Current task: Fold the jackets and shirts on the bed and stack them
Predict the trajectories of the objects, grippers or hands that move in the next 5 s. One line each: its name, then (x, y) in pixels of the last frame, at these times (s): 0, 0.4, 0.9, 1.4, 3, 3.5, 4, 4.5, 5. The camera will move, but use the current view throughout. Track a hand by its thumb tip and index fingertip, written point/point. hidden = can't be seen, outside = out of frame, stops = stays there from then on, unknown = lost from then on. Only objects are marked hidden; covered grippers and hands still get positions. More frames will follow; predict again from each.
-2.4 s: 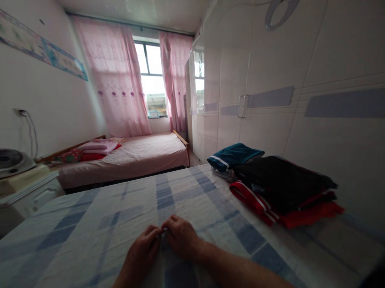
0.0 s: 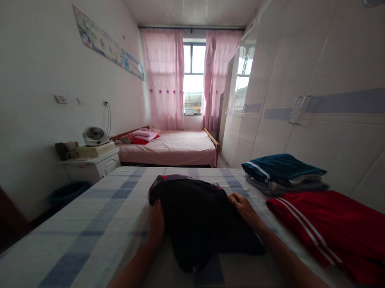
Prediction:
black jacket with red print: (199, 220) (206, 214) (161, 212) (152, 220) (100, 197) stops
red jacket with white stripes: (331, 228) (331, 228) (331, 228) (331, 228) (331, 228) (278, 191) (224, 153) (221, 199) (227, 201)
left hand: (164, 202)/(168, 199) (170, 188)/(171, 196) (126, 140)/(123, 146) (146, 188)/(144, 182) (166, 215)/(170, 206) (166, 215)/(171, 209) (165, 214)/(170, 208) (160, 204)/(164, 197) (213, 190)/(213, 191)
right hand: (228, 194)/(229, 202) (238, 198)/(236, 202) (239, 199)/(238, 203) (237, 200)/(236, 203) (259, 184)/(256, 182) unknown

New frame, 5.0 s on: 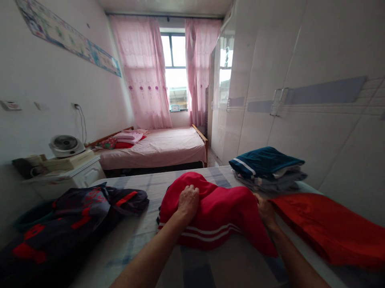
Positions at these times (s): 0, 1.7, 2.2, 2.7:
red jacket with white stripes: (214, 212) hidden hidden (71, 235)

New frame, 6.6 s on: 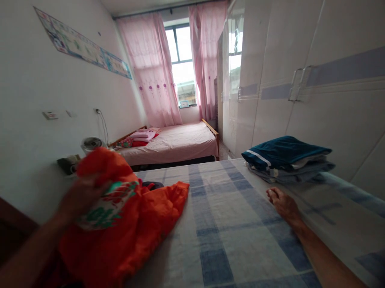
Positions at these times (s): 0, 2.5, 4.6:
orange jacket: (120, 224) (105, 219) (112, 234)
left hand: (124, 194)/(126, 193) (160, 234)/(170, 237) (191, 202)/(198, 199)

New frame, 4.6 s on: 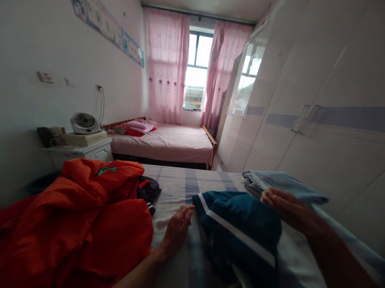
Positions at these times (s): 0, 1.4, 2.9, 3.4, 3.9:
teal varsity jacket: hidden (185, 200) hidden (77, 190) (77, 190)
left hand: (189, 210)/(196, 208) (167, 141)/(170, 142) unknown

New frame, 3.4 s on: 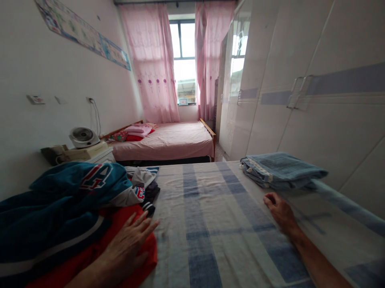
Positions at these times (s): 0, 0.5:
left hand: (144, 250)/(160, 227) (140, 260)/(147, 254)

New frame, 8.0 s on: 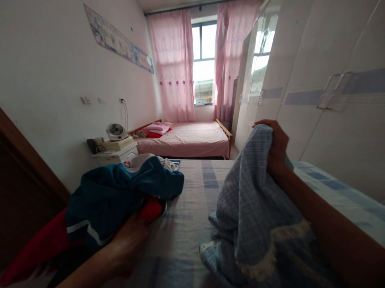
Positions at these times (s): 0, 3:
light blue plaid shirt: (259, 220) (262, 200)
left hand: (142, 244)/(145, 246) (219, 155)/(223, 159)
right hand: (256, 136)/(253, 126) (315, 170)/(307, 166)

